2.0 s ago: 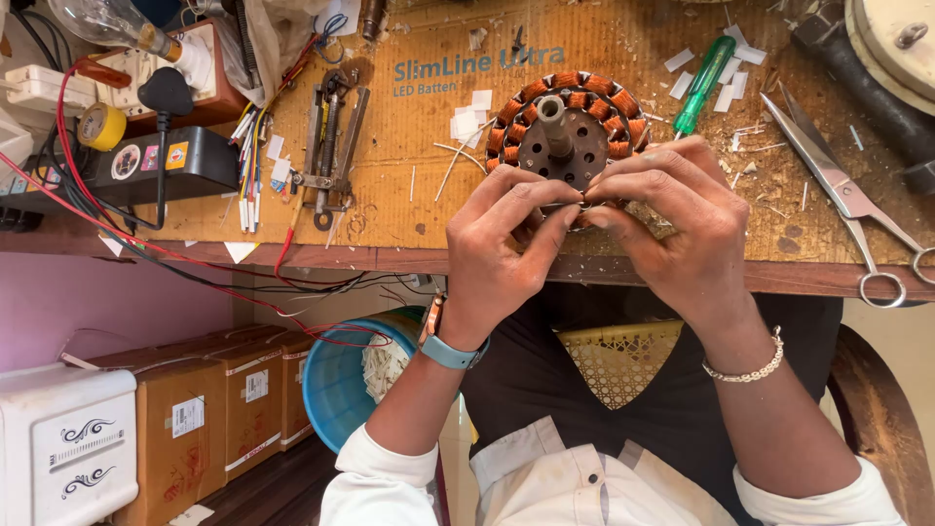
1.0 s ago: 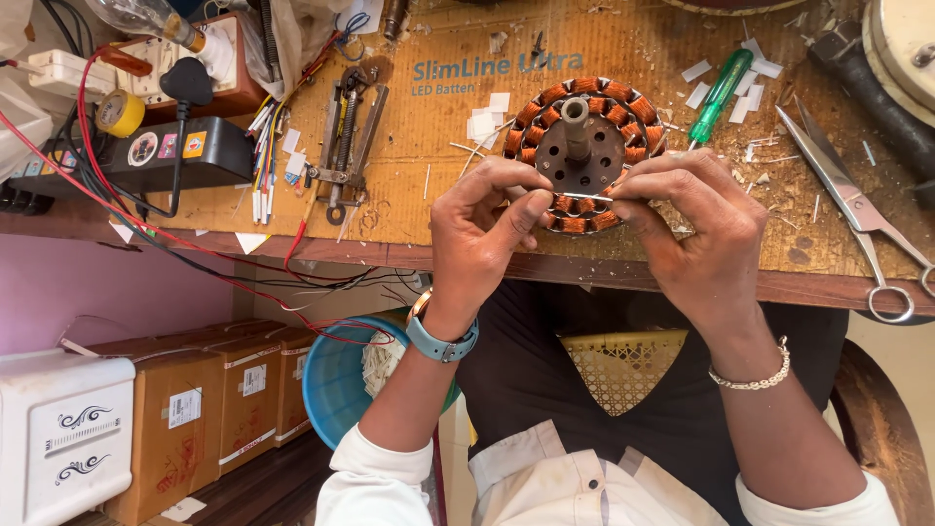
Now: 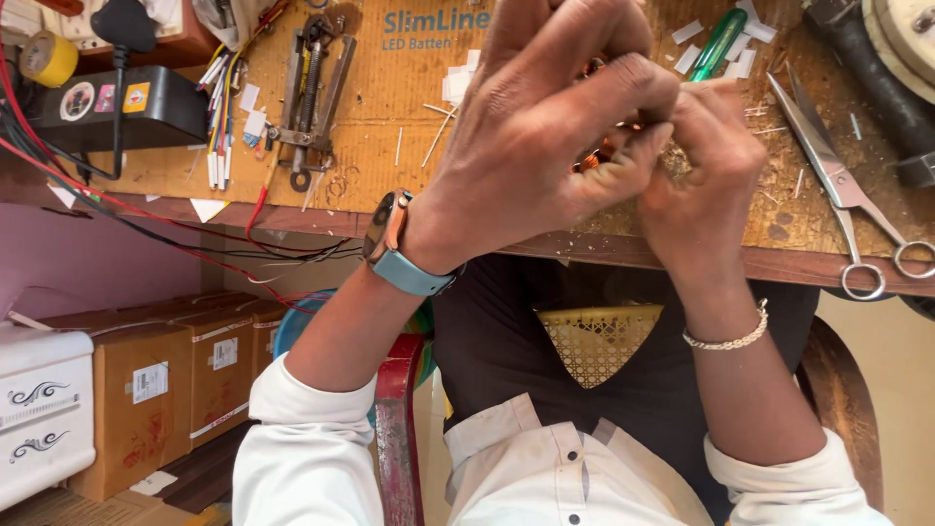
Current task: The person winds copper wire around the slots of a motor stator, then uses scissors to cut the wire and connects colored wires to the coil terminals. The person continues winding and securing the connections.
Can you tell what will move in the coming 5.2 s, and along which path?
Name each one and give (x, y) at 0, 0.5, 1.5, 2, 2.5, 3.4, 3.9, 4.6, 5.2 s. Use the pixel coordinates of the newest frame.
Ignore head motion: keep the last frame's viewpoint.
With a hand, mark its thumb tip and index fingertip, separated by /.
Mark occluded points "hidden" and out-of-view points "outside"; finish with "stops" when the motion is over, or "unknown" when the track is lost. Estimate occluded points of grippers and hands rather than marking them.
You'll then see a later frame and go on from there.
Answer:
short white insulation sleeve: hidden hidden (731, 91) (640, 118) (664, 115) (532, 172) (539, 174) (541, 176) (551, 187)
left hand: (648, 132)/(648, 100) (627, 128)/(619, 96) (390, 130)/(377, 122) (366, 166)/(359, 90) (424, 191)/(434, 182) (514, 166)/(519, 162) (519, 165)/(522, 163) (522, 167)/(523, 167) (546, 188)/(540, 179)
right hand: (633, 124)/(634, 122) (628, 121)/(632, 126) (726, 106)/(710, 126) (663, 105)/(656, 93) (673, 117)/(687, 96) (576, 195)/(585, 184) (578, 192)/(587, 181) (579, 193)/(587, 183) (575, 190)/(590, 170)

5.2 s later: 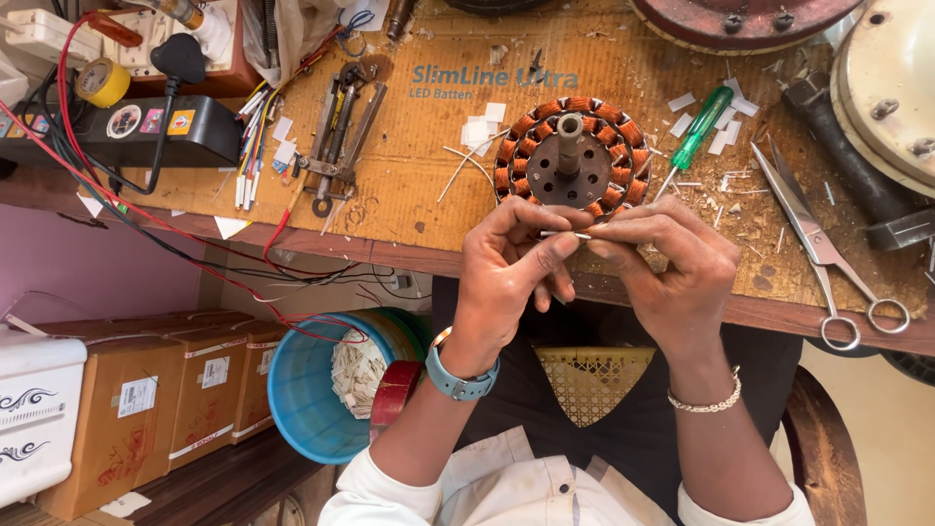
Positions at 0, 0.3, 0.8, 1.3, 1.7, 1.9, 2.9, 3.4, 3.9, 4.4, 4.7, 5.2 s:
short white insulation sleeve: (570, 235) (563, 234) (569, 243) (571, 247) (564, 241) (557, 238) (581, 240) (594, 237) (599, 232) hidden hidden hidden
left hand: (566, 236)/(560, 228) (565, 237)/(559, 229) (581, 247)/(577, 226) (578, 253)/(575, 238) (576, 244)/(574, 227) (570, 239)/(567, 223) (585, 247)/(586, 217) (562, 247)/(563, 229) (582, 232)/(581, 217) (617, 186)/(615, 170) (613, 202)/(615, 173) (620, 180)/(610, 175)
right hand: (591, 240)/(606, 223) (590, 245)/(615, 216) (597, 238)/(610, 225) (601, 242)/(621, 228) (591, 245)/(606, 227) (599, 240)/(610, 225) (604, 241)/(612, 226) (612, 239)/(621, 226) (653, 253)/(662, 220) (635, 215)/(654, 198) (633, 199)/(645, 198) (642, 194)/(670, 184)

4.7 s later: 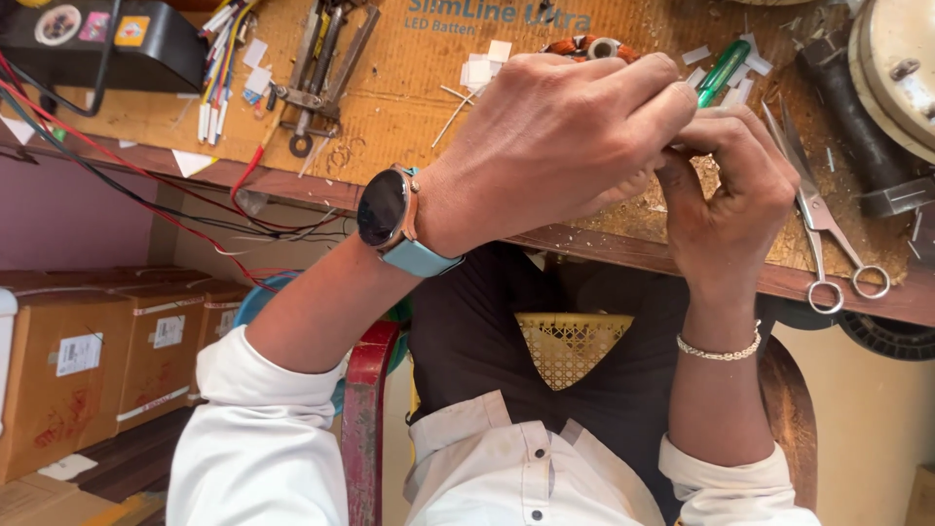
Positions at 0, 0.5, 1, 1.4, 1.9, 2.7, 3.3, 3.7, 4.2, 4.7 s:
copper-wound motor stator: (592, 88) (592, 88) (592, 88) (592, 109) (586, 108) (576, 113) (576, 113) (576, 113) (584, 102) (570, 112)
left hand: (646, 135)/(659, 98) (664, 106)/(658, 96) (627, 83)/(583, 25) (620, 68)/(598, 29) (608, 71)/(611, 9) (433, 170)/(440, 173) (513, 328)/(510, 322) (505, 325)/(500, 317) (633, 166)/(630, 99) (630, 153)/(628, 122)
right hand: (656, 142)/(670, 140) (668, 136)/(695, 128) (769, 157)/(740, 130) (794, 164)/(737, 143) (807, 168)/(742, 150) (692, 169)/(670, 145) (595, 116)/(626, 130) (621, 110)/(640, 111) (658, 93)/(666, 98) (664, 101)/(675, 106)

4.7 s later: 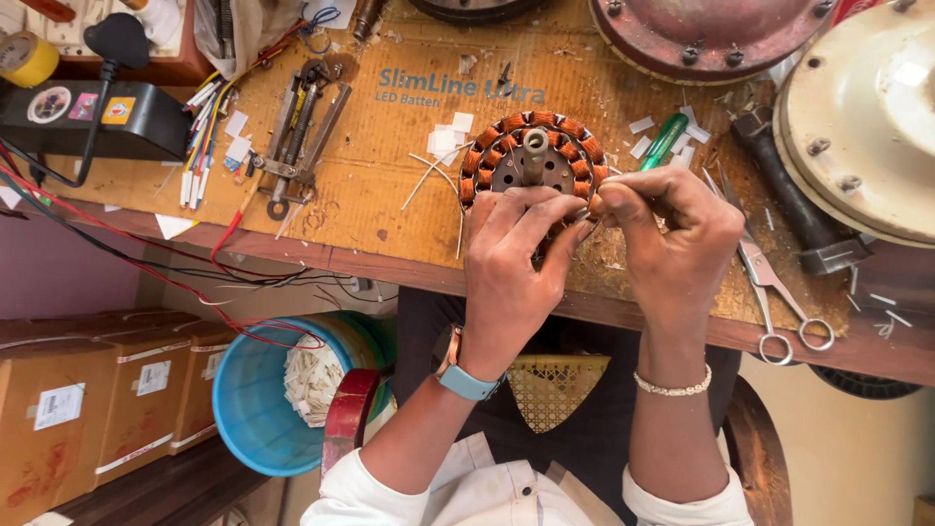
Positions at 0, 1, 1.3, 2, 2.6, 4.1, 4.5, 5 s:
copper-wound motor stator: (533, 175) (535, 168) (539, 161) (561, 161) (562, 158) (568, 166) (568, 165) (565, 157)
left hand: (579, 227)/(574, 202) (571, 214)/(574, 197) (573, 207)/(570, 194) (568, 215)/(561, 201) stops
right hand: (603, 184)/(615, 184) (615, 192)/(669, 164) (622, 215)/(657, 212) (600, 217)/(588, 198) (596, 193)/(605, 209) (616, 207)/(588, 202) (589, 221)/(594, 203) (618, 181)/(621, 159)

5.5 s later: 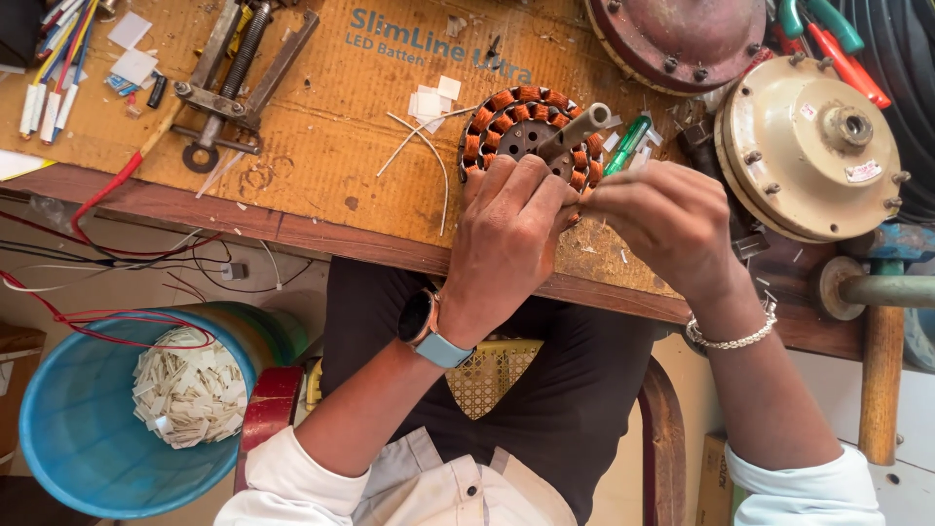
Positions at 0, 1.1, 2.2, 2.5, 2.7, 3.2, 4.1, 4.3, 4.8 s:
copper-wound motor stator: (532, 152) (542, 150) (559, 144) (557, 143) (558, 149) (563, 144) (560, 144) (563, 143) (570, 137)
left hand: (573, 209)/(567, 194) (576, 206)/(574, 197) (576, 197)/(577, 187) (573, 198)/(576, 187) (574, 198)/(577, 188) (577, 197)/(582, 188) (576, 196)/(583, 185) (578, 197)/(585, 186) (585, 191)/(592, 180)
right hand: (583, 206)/(591, 194) (600, 190)/(595, 214) (658, 128)/(673, 118) (614, 215)/(603, 188) (601, 193)/(606, 176) (640, 165)/(651, 133) (624, 189)/(640, 159) (607, 219)/(605, 189) (632, 147)/(618, 152)

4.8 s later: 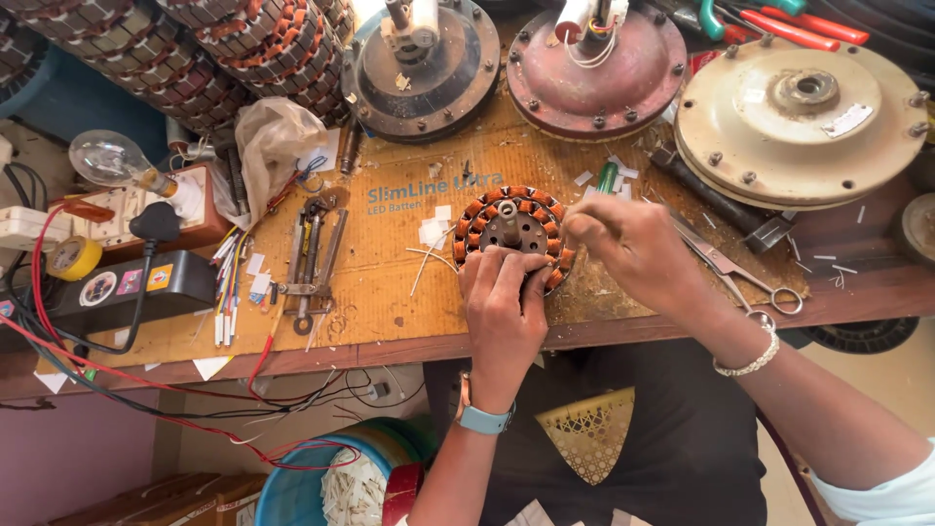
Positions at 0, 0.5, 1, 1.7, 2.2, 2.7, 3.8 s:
right hand: (574, 224)/(573, 229) (583, 277)/(560, 260) (575, 245)/(570, 217) (574, 233)/(566, 269) (574, 268)/(565, 245) (573, 284)/(568, 257) (575, 277)/(558, 266)

